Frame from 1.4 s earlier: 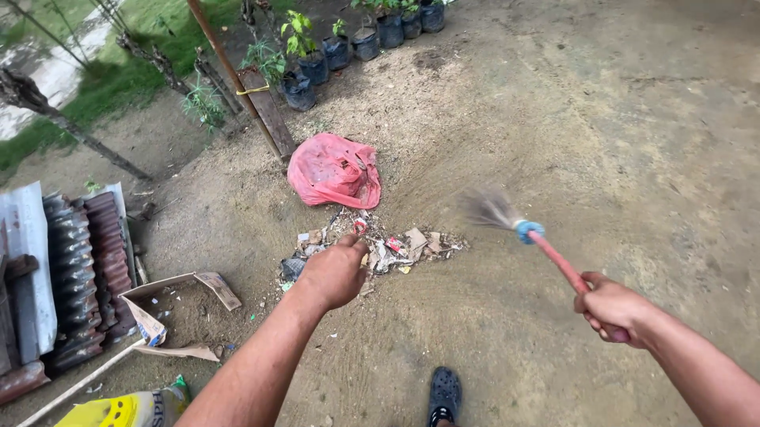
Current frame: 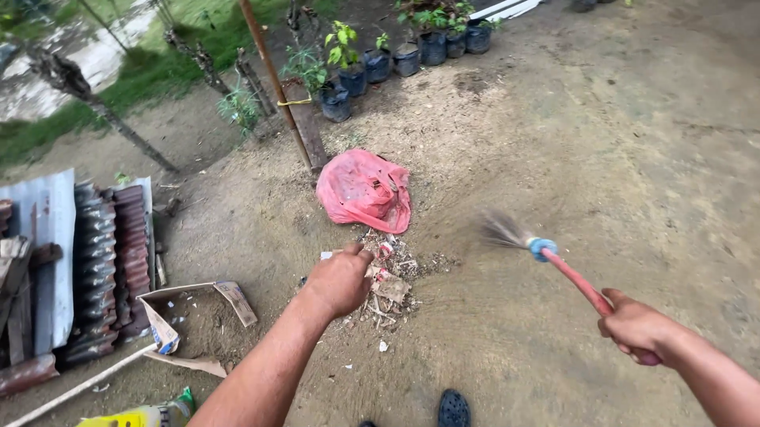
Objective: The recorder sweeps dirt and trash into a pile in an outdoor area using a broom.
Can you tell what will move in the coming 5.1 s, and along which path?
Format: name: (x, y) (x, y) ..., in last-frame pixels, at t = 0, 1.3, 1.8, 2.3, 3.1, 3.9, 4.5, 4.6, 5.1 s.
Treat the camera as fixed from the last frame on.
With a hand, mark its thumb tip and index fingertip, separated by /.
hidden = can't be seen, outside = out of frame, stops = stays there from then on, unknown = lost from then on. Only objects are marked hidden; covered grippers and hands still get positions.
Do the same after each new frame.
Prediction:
stick broom with red handle: (555, 259) (504, 221) (538, 185) (474, 197) (288, 231) (277, 238) (352, 219) (343, 218) (302, 303)
pile of paper and plastic trash: (378, 282) (356, 245) (382, 197) (364, 205) (346, 228) (346, 228) (370, 240) (368, 238) (345, 239)
left hand: (361, 278)/(367, 258) (361, 212)/(366, 197) (378, 190)/(383, 173) (365, 162)/(367, 148) (251, 259)/(247, 243) (246, 259)/(238, 243) (274, 275)/(263, 263) (283, 274)/(271, 261) (280, 300)/(266, 286)
right hand: (604, 330)/(602, 289) (567, 283)/(561, 251) (542, 226)/(545, 218) (543, 238)/(519, 215) (355, 249)/(332, 238) (343, 220)/(326, 226) (407, 186)/(390, 199) (396, 183)/(376, 197) (355, 266)/(327, 284)

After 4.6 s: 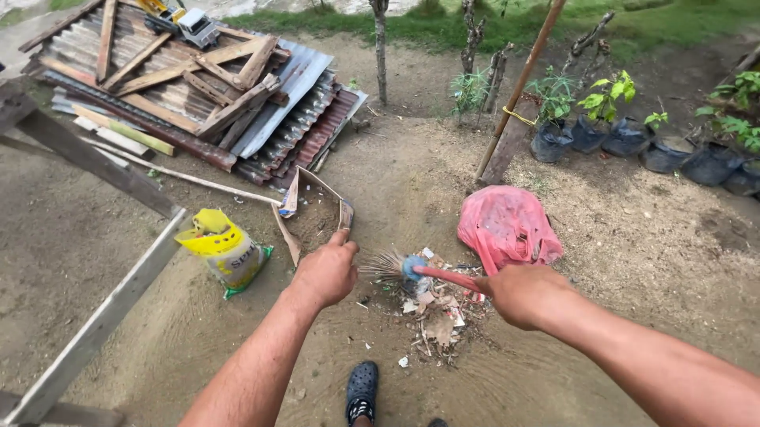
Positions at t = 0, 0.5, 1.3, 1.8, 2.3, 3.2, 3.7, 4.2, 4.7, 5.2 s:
stick broom with red handle: (427, 272) (348, 300) (392, 260) (451, 299) (442, 233) (488, 311) (488, 274) (518, 245) (458, 217) (401, 190)
pile of paper and plastic trash: (435, 302) (416, 286) (416, 286) (408, 262) stops
left hand: (349, 270)/(351, 252) (330, 287)/(332, 268) (360, 256)/(366, 242) (358, 258)/(365, 243) (340, 264)/(354, 249) (367, 267)/(378, 251) (368, 266)/(378, 254) (386, 256)/(394, 246) (378, 228)/(387, 212) (361, 235)/(366, 225)
right hand: (497, 287)/(470, 279) (403, 315)/(373, 305) (453, 289)/(447, 283) (514, 338)/(507, 325) (485, 277)/(475, 259) (517, 360)/(498, 317) (517, 323)/(508, 305) (560, 297)/(550, 283) (501, 265)/(522, 252) (402, 246)/(423, 239)

